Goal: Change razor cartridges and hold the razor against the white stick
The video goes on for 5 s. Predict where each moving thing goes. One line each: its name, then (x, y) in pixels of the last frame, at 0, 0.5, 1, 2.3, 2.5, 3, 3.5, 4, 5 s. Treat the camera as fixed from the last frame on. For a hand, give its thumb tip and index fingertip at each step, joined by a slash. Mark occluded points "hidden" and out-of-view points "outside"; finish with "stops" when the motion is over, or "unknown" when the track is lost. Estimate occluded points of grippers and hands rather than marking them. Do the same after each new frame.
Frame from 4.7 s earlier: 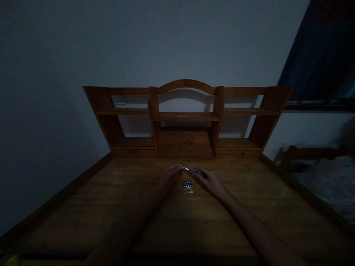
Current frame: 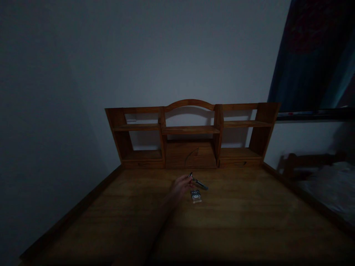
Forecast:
silver and black razor: (199, 183) (197, 181) (198, 182) (292, 192) (289, 195) (291, 199) stops
clear razor cartridge case: (196, 196) (196, 196) (196, 196) (213, 192) (260, 196) (276, 198) stops
white stick with dark tip: hidden hidden hidden (178, 189) (178, 189) (178, 189) (194, 192) (210, 195) (257, 217)
left hand: (191, 178)/(192, 178) (188, 176)/(188, 176) (190, 177)/(190, 177) (218, 197)/(218, 184) (265, 203)/(261, 188) (288, 206)/(276, 187) (190, 179)/(188, 176) (216, 188)/(214, 179) (259, 207)/(256, 209)

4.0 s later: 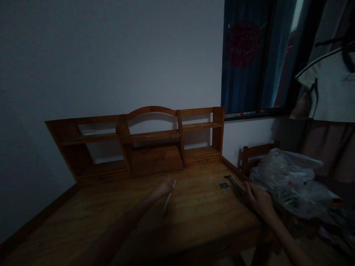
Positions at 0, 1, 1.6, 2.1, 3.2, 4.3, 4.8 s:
white stick with dark tip: (169, 197) (207, 207) (216, 192) stops
left hand: (176, 189)/(176, 180) (210, 198)/(208, 200) (213, 182)/(213, 184) (206, 181)/(201, 188) (149, 180)/(147, 186) (144, 183)/(146, 184) (144, 183)/(145, 184)
right hand: (246, 188)/(244, 189) (245, 188)/(243, 190) (245, 187)/(243, 191) (245, 188)/(243, 191) (169, 181)/(167, 183) (172, 182)/(171, 183) (171, 182)/(171, 184)

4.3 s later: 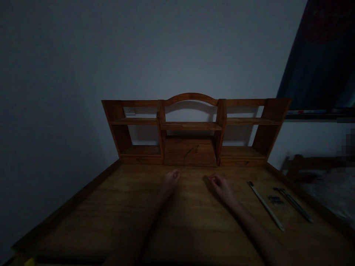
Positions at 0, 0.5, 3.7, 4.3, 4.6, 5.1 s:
silver and black razor: (294, 203) (294, 203) hidden hidden (190, 198) (202, 186)
clear razor cartridge case: (277, 201) (277, 201) hidden hidden (183, 197) (188, 199)
white stick with dark tip: (266, 205) (266, 205) hidden (176, 204) (179, 202) (177, 205)
left hand: (179, 173)/(180, 174) (179, 173)/(179, 174) (179, 177)/(184, 172) (180, 177)/(183, 176) (182, 179)/(182, 179) (188, 182)/(190, 181)

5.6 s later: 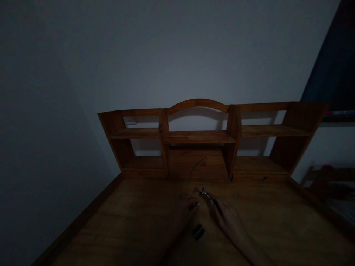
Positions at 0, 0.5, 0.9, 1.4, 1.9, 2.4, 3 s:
silver and black razor: (211, 201) (208, 208) (215, 207) (220, 209) stops
left hand: (199, 207)/(201, 205) (196, 198)/(200, 196) (205, 196)/(207, 196) (208, 201)/(211, 203) (209, 205)/(210, 200) stops
right hand: (215, 206)/(208, 197) (210, 212)/(206, 208) (217, 210)/(210, 207) (217, 209)/(215, 212) (216, 209)/(216, 214) (215, 209)/(214, 212) (215, 209)/(214, 211)

